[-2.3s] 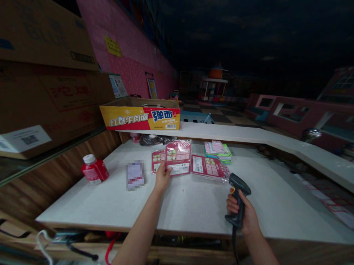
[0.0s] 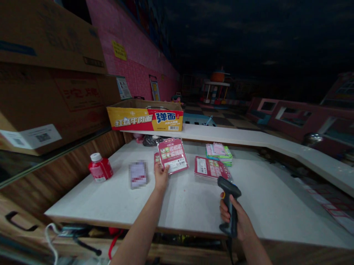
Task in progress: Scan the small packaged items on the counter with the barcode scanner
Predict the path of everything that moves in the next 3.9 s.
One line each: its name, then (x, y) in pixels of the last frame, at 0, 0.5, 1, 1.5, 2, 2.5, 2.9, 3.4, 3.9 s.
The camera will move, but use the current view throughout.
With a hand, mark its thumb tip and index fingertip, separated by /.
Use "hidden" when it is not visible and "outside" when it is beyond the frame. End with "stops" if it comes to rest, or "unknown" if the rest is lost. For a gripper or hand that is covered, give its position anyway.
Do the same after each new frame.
black barcode scanner: (230, 204) (238, 202) (239, 201) (239, 202) (239, 201) (239, 202) (238, 202) (234, 203) (206, 201)
pink plastic-wrapped packet: (173, 156) (190, 159) (206, 167) (213, 167) (216, 168) stops
pink plastic-wrapped packet: (157, 160) (157, 160) (157, 160) (157, 160) (157, 160) (164, 159) (172, 164) (174, 161) (173, 160)
left hand: (169, 164)/(164, 161) (179, 160)/(176, 158) (196, 156)/(191, 157) (201, 177)/(201, 168) (204, 176)/(205, 168) (172, 164)/(162, 159) (174, 171)/(163, 162) (169, 166)/(165, 164) (168, 166)/(163, 163)
right hand: (229, 195)/(223, 197) (240, 195)/(234, 196) (241, 194)/(234, 195) (240, 194)/(234, 195) (240, 194)/(234, 195) (239, 196)/(236, 197) (239, 195)/(236, 198) (232, 194)/(229, 197) (195, 194)/(200, 201)

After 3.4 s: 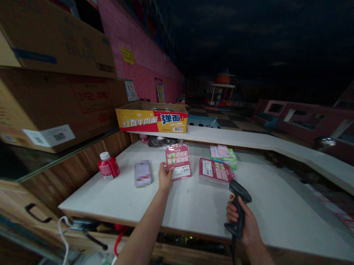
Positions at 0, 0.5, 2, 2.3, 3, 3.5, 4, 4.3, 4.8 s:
black barcode scanner: (238, 206) (209, 202) (240, 204) (241, 204) (240, 204) (240, 203) (240, 204) (239, 205) (221, 203)
pink plastic-wrapped packet: (178, 162) (177, 161) (188, 158) (203, 168) (215, 168) (215, 167) (201, 162) (192, 158) (183, 154)
left hand: (173, 166)/(169, 164) (172, 166)/(167, 163) (179, 154)/(177, 155) (198, 156)/(195, 158) (212, 178)/(212, 170) (205, 163)/(199, 156) unknown
right hand: (236, 197)/(233, 200) (199, 195)/(203, 202) (240, 196)/(236, 199) (241, 196)/(235, 197) (241, 195)/(235, 198) (241, 194)/(234, 196) (241, 195)/(235, 197) (240, 196)/(235, 199) (214, 196)/(214, 197)

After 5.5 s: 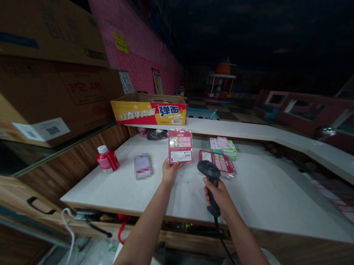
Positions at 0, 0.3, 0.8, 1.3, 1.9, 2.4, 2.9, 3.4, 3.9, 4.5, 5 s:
black barcode scanner: (211, 185) (219, 185) (232, 190) (239, 192) (239, 190) (238, 190) (238, 191) (226, 188) (207, 183) (208, 182) (228, 187)
pink plastic-wrapped packet: (219, 161) (219, 161) (219, 161) (219, 161) (219, 161) (215, 159) (197, 153) (177, 147) (177, 148) (175, 149) (172, 153)
pink plastic-wrapped packet: (180, 146) (175, 149) (169, 156) (171, 155) (165, 155) (165, 155) (165, 155) (165, 155) (165, 155) (165, 155) hidden
left hand: (180, 161)/(176, 157) (176, 160)/(172, 157) (166, 158)/(170, 167) (182, 166)/(180, 161) (197, 158)/(195, 155) (201, 157)/(196, 154) unknown
right hand: (203, 177)/(207, 183) (213, 177)/(213, 181) (228, 181)/(225, 183) (237, 184)/(234, 187) (237, 183)/(233, 185) (237, 182)/(233, 184) (237, 183)/(234, 185) (221, 179)/(219, 182) (199, 176)/(202, 180) (202, 174)/(204, 177) (225, 179)/(221, 182)

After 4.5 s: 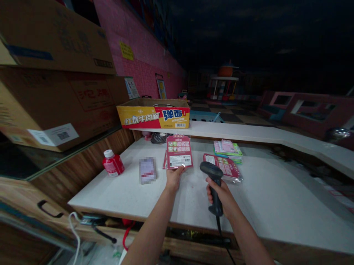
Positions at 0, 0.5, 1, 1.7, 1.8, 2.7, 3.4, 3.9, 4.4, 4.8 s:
black barcode scanner: (213, 186) (234, 192) (234, 192) (236, 192) (235, 192) (237, 192) (236, 191) (237, 190) (236, 190) (233, 192)
pink plastic-wrapped packet: (179, 152) (177, 155) (178, 158) (178, 156) (178, 156) (176, 156) (171, 158) stops
pink plastic-wrapped packet: (222, 166) (222, 166) (222, 166) (222, 166) (222, 166) (222, 166) (222, 166) (222, 163) (208, 161) (183, 150)
left hand: (183, 165)/(180, 160) (178, 160)/(177, 166) (181, 170)/(183, 167) (180, 169)/(182, 165) (181, 169)/(183, 165) (182, 170)/(185, 167) (194, 166)/(196, 163) (206, 162)/(200, 159) (192, 161)/(191, 159) (188, 165)/(182, 158)
right hand: (207, 178)/(209, 182) (231, 184)/(227, 187) (231, 184)/(227, 187) (233, 184)/(230, 187) (233, 184)/(230, 187) (234, 185)/(230, 187) (234, 183)/(230, 186) (235, 182)/(230, 184) (236, 184)/(229, 184) (231, 185)/(225, 186)

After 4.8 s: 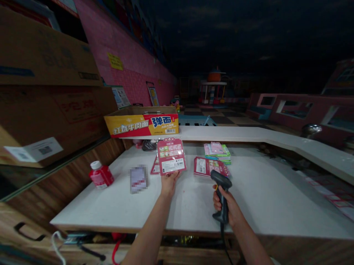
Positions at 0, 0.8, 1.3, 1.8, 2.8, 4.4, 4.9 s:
black barcode scanner: (222, 194) (205, 193) (223, 195) (226, 194) stops
pink plastic-wrapped packet: (171, 156) (172, 157) (166, 159) (165, 165) (164, 164) (157, 165) (157, 165)
pink plastic-wrapped packet: (211, 167) (211, 167) (211, 167) (211, 167) (211, 167) (207, 167) (173, 155)
left hand: (179, 171)/(173, 165) (180, 171)/(175, 166) (169, 169)/(168, 169) (168, 167)/(167, 173) (172, 174)/(170, 169) (193, 165)/(190, 164) (180, 169)/(176, 166)
right hand: (219, 186)/(214, 188) (199, 183)/(201, 189) (218, 186)/(217, 189) (222, 187)/(220, 189) stops

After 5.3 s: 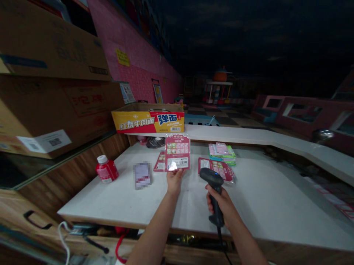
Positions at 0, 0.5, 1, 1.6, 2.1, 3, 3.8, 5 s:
black barcode scanner: (214, 194) (209, 190) (230, 197) (234, 197) (235, 197) (234, 195) (235, 196) (203, 189)
pink plastic-wrapped packet: (178, 153) (177, 153) (169, 158) (171, 161) (168, 160) (165, 161) stops
pink plastic-wrapped packet: (216, 169) (216, 169) (216, 169) (216, 169) (216, 169) (216, 169) (205, 167) (175, 154)
left hand: (183, 168)/(180, 164) (183, 168)/(179, 164) (176, 167)/(173, 165) (170, 166)/(170, 170) (173, 171)/(176, 167) (195, 167)/(194, 166) (191, 166)/(189, 165) (183, 170)/(179, 164)
right hand: (207, 185)/(208, 189) (201, 181)/(205, 186) (225, 188)/(223, 191) (231, 189)/(228, 191) (232, 189)/(229, 191) (232, 187)/(228, 189) (233, 188)/(228, 190) (195, 178)/(199, 186)

